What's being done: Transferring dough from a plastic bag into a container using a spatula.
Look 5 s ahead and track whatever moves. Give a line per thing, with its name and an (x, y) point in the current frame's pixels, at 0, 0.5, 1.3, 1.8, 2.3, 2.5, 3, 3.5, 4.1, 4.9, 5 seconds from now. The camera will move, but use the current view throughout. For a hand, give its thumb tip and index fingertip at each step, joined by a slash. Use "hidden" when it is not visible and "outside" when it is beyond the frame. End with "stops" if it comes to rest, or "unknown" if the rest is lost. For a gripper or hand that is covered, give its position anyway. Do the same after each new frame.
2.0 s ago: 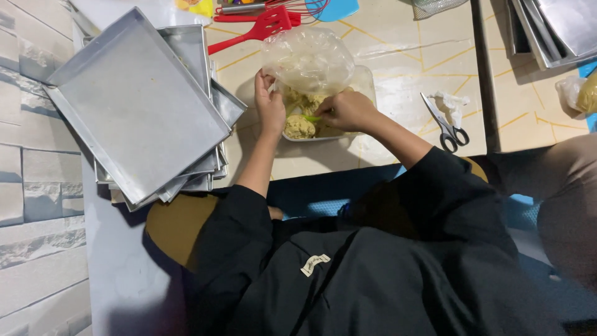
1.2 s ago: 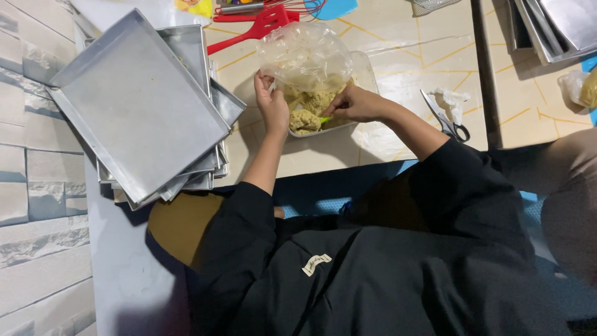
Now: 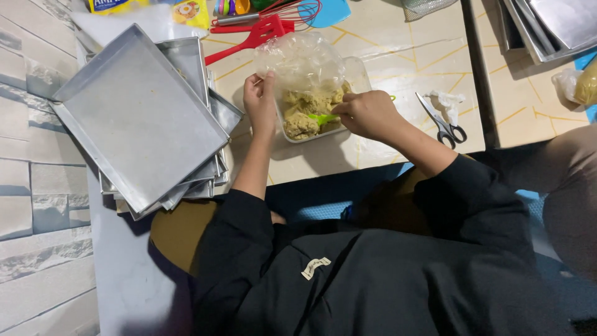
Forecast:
clear plastic bag: (300, 67) (304, 63) (310, 67) (320, 72) (311, 95) (315, 92) (312, 60) (305, 61) (301, 68) stops
green spatula: (336, 117) (363, 99) (391, 77) (391, 77) (391, 77) (391, 77) (371, 84) (375, 84) (319, 106) (311, 121) (313, 122)
left hand: (271, 73)/(265, 71) (276, 68)/(265, 71) (277, 79)/(273, 67) (293, 83)/(290, 84) (280, 69)/(278, 70) (279, 80)/(282, 81) (275, 55)/(274, 48) (268, 54)/(268, 55) (273, 102)/(269, 91) (274, 105)/(261, 91) (273, 105)/(260, 92)
right hand: (344, 116)/(342, 115) (372, 106)/(375, 109) (368, 59)/(353, 53) (331, 55)/(324, 59) (326, 83)/(324, 86) (335, 63)/(333, 67) (361, 84)/(365, 73) (383, 91)/(381, 89) (341, 111)/(336, 109) (323, 122)/(317, 123) (324, 123)/(317, 124)

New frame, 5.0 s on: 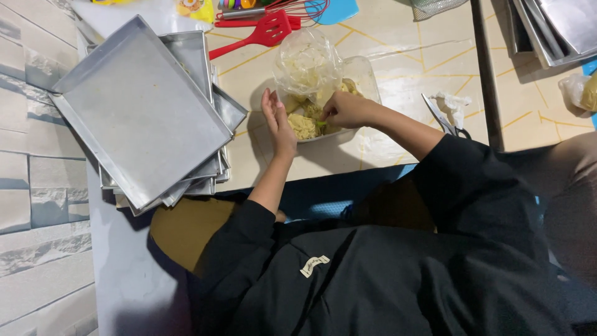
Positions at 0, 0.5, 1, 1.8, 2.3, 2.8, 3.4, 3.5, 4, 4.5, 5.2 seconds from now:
green spatula: (324, 123) (330, 124) (333, 122) (339, 120) (327, 106) (341, 108) (332, 107) (329, 110) (325, 123) stops
left hand: (279, 103)/(266, 89) (280, 102)/(266, 89) (278, 102)/(265, 91) (279, 102)/(266, 90) (281, 100)/(269, 97) (276, 113)/(266, 104) (315, 148)/(268, 110) (318, 141)/(267, 99) (327, 138)/(271, 92) (328, 139)/(271, 94) (326, 139)/(276, 92)
right hand: (330, 122)/(323, 122) (334, 124)/(328, 126) (337, 122)/(331, 124) (344, 120)/(337, 118) (333, 109)/(334, 112) (352, 107)/(349, 108) (341, 107)/(341, 107) (340, 108)/(338, 108) (332, 122)/(326, 120) stops

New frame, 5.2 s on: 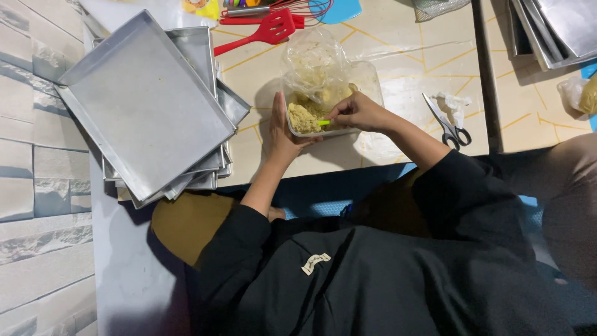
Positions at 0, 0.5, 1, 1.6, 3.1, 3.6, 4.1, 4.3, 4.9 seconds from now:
clear plastic bag: (316, 64) (316, 64) (316, 64) (316, 64) (306, 67) (306, 70) (308, 67) (306, 68) (302, 67)
green spatula: (327, 121) (327, 121) (329, 121) (334, 120) (347, 111) (332, 119) (324, 106) (324, 115) (322, 109)
left hand: (326, 140)/(278, 92) (322, 139)/(274, 93) (322, 138)/(274, 94) (270, 112)/(269, 97) (271, 77)/(281, 80) (282, 79)/(285, 83) (284, 94)/(276, 77) (279, 91)/(269, 78) (280, 92)/(270, 82)
right hand: (334, 122)/(329, 123) (334, 122)/(328, 121) (336, 124)/(330, 121) (340, 124)/(334, 119) (355, 114)/(358, 117) (341, 123)/(340, 122) (330, 109)/(329, 107) (331, 117)/(330, 114) (324, 110)/(321, 110)

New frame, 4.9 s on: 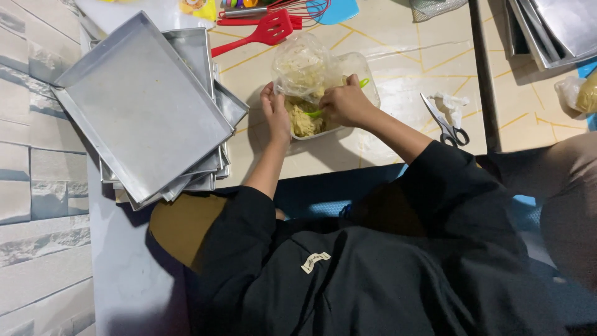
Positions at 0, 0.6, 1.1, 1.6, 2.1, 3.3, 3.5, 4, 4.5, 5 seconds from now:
clear plastic bag: (304, 68) (307, 67) (314, 68) (317, 71) (316, 71) (313, 73) (313, 74) (313, 84) (323, 101) (319, 94)
green spatula: (325, 110) (328, 114) (331, 115) (332, 118) (334, 118) (342, 113) (350, 110) (399, 84) (367, 76) (339, 75)
lump of yellow dough: (301, 121) (307, 122) (307, 123) (307, 122) (308, 121) (311, 122) (321, 119) (364, 85) (333, 83) (318, 77)
left hand: (282, 93)/(272, 83) (283, 91)/(272, 82) (287, 96)/(275, 85) (287, 97)/(277, 86) (288, 98)/(277, 85) (290, 101)/(275, 88) (281, 97)/(281, 93) (292, 92)/(296, 95) (289, 92)/(296, 94) (295, 61)/(297, 64)
right hand: (326, 111)/(323, 111) (332, 114)/(328, 113) (331, 118)/(330, 118) (333, 120)/(331, 120) (334, 121)/(332, 120) (342, 114)/(338, 112) (352, 111)/(348, 109) (403, 88)/(398, 84) (373, 77)/(367, 76) (353, 74)/(347, 71)

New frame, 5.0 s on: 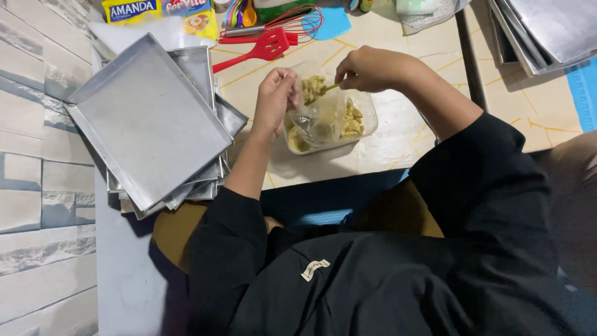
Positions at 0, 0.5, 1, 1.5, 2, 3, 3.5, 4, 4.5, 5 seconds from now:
clear plastic bag: (314, 105) (314, 103) (303, 99) (314, 103) (300, 79) (297, 84) stops
green spatula: (333, 86) (322, 87) (330, 99) (348, 76) (376, 111) (345, 125) (328, 134) (331, 129) (343, 130) (363, 122)
lump of yellow dough: (313, 89) (307, 85) (310, 95) (310, 102) (302, 99) (305, 105) stops
left hand: (292, 75)/(293, 77) (287, 62)/(287, 62) (270, 74)/(271, 72) (279, 58)/(282, 55) (249, 48)/(254, 41) (283, 108)/(265, 79) stops
right hand: (347, 85)/(341, 83) (335, 77)/(334, 82) (345, 95)/(349, 95) (360, 72)/(353, 75) (387, 114)/(379, 110) (352, 124)/(347, 125) (334, 133)/(326, 131) (336, 133)/(331, 131) (349, 132)/(341, 129) (368, 119)/(366, 120)

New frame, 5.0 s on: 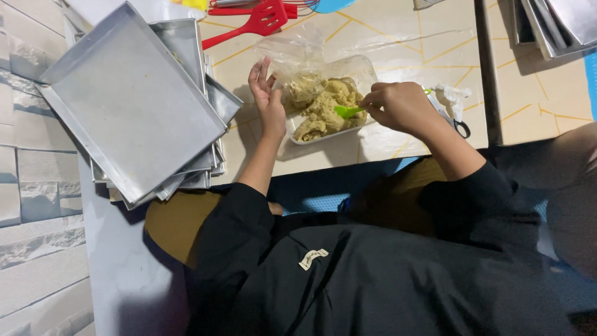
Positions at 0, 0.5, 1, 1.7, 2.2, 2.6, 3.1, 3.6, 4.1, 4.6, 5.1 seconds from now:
green spatula: (364, 108) (359, 115) (346, 111) (334, 117) (339, 123) (347, 110) (322, 119) (329, 121) (340, 117) (361, 103) (351, 108)
right hand: (369, 105)/(366, 106) (371, 121)/(363, 111) (356, 107)/(351, 109) (343, 114)/(339, 116) (348, 115)/(341, 121) (353, 106)/(348, 110) (334, 121)/(324, 119) (336, 123)/(330, 121) (346, 118)/(341, 118) (369, 103)/(365, 98) (359, 109)/(353, 108)

